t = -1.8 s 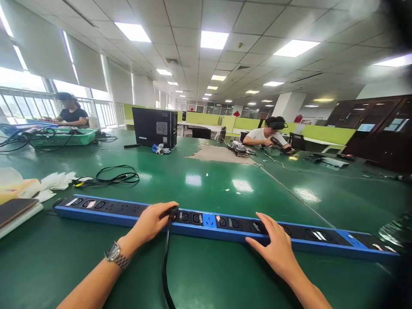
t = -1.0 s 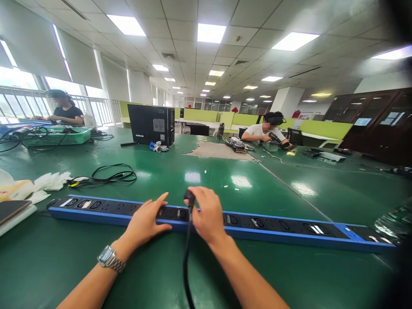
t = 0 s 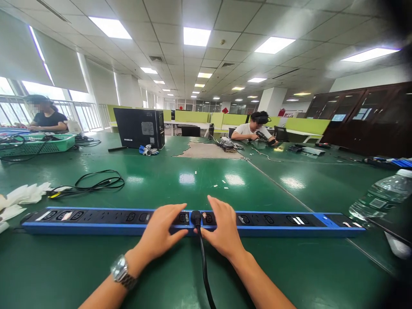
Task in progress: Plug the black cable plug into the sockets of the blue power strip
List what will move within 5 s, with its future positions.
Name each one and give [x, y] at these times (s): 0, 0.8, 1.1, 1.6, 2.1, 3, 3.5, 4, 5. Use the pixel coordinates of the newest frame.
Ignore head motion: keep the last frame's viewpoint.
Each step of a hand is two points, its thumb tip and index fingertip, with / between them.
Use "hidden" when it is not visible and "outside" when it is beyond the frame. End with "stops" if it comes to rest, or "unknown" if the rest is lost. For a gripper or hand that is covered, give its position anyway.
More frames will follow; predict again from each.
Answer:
black power plug with cable: [196, 218] [141, 211] [152, 213] [156, 217] [157, 213] [236, 216] [240, 219] [195, 213] [198, 216]
left hand: [184, 228]/[186, 206] [153, 210]/[151, 201] [158, 215]/[160, 206] [157, 228]/[156, 196] [153, 227]/[158, 198] [169, 224]/[166, 198] [238, 218]/[242, 210] [192, 215]/[197, 207] [191, 226]/[195, 197]
right hand: [199, 226]/[205, 200] [207, 219]/[207, 208] [206, 218]/[206, 210] [181, 226]/[181, 212] [158, 214]/[154, 204] [235, 218]/[230, 209] [238, 224]/[245, 202] [236, 224]/[242, 203] [201, 222]/[197, 208]

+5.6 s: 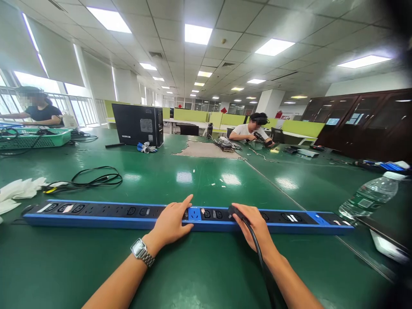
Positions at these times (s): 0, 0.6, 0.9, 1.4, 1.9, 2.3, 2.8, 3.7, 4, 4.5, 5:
black power plug with cable: [234, 211] [240, 219] [237, 205] [197, 212] [196, 212] [238, 211] [233, 215] [149, 208] [157, 211] [156, 211] [200, 209]
left hand: [190, 224]/[194, 195] [234, 221]/[241, 208] [229, 208]/[237, 198] [197, 217]/[199, 206] [191, 228]/[191, 208] [192, 228]/[192, 208] [216, 223]/[214, 205] [157, 210]/[158, 202] [161, 212]/[164, 204] [155, 221]/[157, 194] [157, 225]/[156, 194]
right hand: [237, 214]/[233, 205] [233, 225]/[237, 206] [232, 224]/[237, 206] [231, 225]/[233, 206] [197, 212]/[194, 201] [236, 215]/[234, 206] [231, 222]/[231, 204] [228, 226]/[236, 206] [229, 226]/[235, 206] [159, 219]/[160, 202] [195, 210]/[195, 204]

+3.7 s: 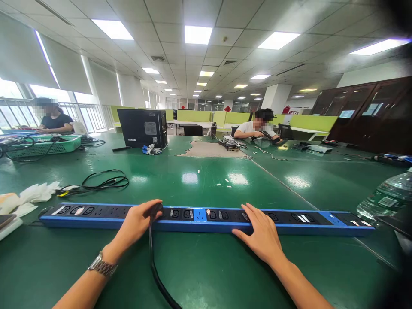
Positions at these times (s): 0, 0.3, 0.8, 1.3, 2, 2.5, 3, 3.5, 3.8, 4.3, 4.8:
black power plug with cable: [154, 209] [162, 211] [161, 212] [204, 210] [202, 216] [153, 211] [159, 212] [205, 196] [246, 210] [239, 211] [239, 213]
left hand: [162, 210]/[163, 202] [166, 213]/[169, 205] [160, 222]/[161, 195] [162, 225]/[160, 195] [203, 220]/[207, 207] [160, 209]/[161, 200] [162, 221]/[157, 192] [162, 223]/[157, 194] [163, 222]/[158, 193] [184, 219]/[181, 194] [220, 229]/[219, 206]
right hand: [234, 227]/[241, 206] [235, 227]/[241, 206] [164, 220]/[164, 203] [199, 210]/[200, 204] [208, 226]/[214, 203] [205, 227]/[212, 207] [176, 224]/[182, 204] [202, 199]/[201, 190] [243, 213]/[241, 206] [239, 214]/[235, 206] [236, 215]/[232, 207]

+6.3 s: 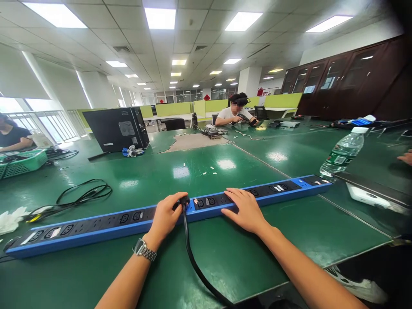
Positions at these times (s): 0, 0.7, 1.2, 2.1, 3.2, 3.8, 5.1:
black power plug with cable: [184, 202] [183, 207] [201, 187] [224, 195] [182, 190] [189, 206] [223, 196]
left hand: [181, 204]/[187, 196] [179, 215]/[182, 188] [188, 218]/[182, 187] [187, 215]/[186, 193] [186, 193]/[186, 185] [185, 213]/[188, 197] [182, 218]/[180, 198]
right hand: [223, 209]/[223, 193] [187, 213]/[178, 200] [201, 194]/[196, 184] [223, 197]/[221, 190] [224, 207]/[223, 193] [219, 209]/[218, 194] [221, 199]/[218, 192]

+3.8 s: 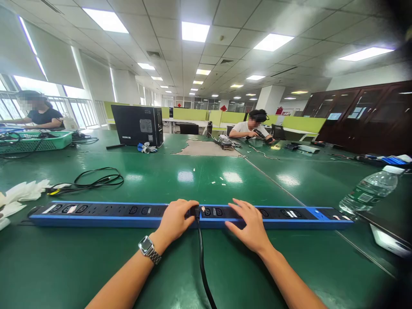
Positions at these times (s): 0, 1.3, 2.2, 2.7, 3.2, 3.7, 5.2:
black power plug with cable: [196, 211] [232, 209] [232, 211] [241, 217] [221, 189] [151, 209] [195, 211]
left hand: [191, 217]/[197, 202] [187, 222]/[188, 202] [208, 213]/[210, 204] [234, 216]/[241, 208] [219, 188]/[224, 182] [158, 210]/[163, 202] [169, 222]/[167, 196]
right hand: [226, 221]/[227, 206] [230, 212]/[227, 204] [229, 212]/[227, 204] [231, 221]/[240, 200] [229, 222]/[239, 200] [227, 221]/[242, 199] [195, 217]/[198, 197]

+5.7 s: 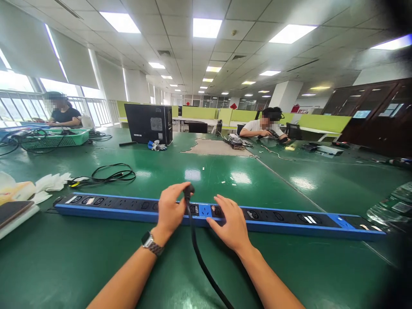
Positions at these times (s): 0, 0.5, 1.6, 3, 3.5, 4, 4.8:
black power plug with cable: [189, 191] [162, 205] [169, 205] [245, 210] [246, 215] [234, 192] [166, 207]
left hand: [186, 197]/[191, 188] [165, 205]/[170, 198] [166, 207]/[173, 198] [166, 217]/[169, 195] [230, 222]/[232, 205] [232, 194]/[234, 185] [171, 215]/[171, 189]
right hand: [211, 218]/[213, 199] [210, 213]/[212, 200] [200, 215]/[198, 210] [245, 213]/[242, 205] [240, 226]/[248, 205] [239, 227]/[246, 208] [217, 224]/[224, 205]

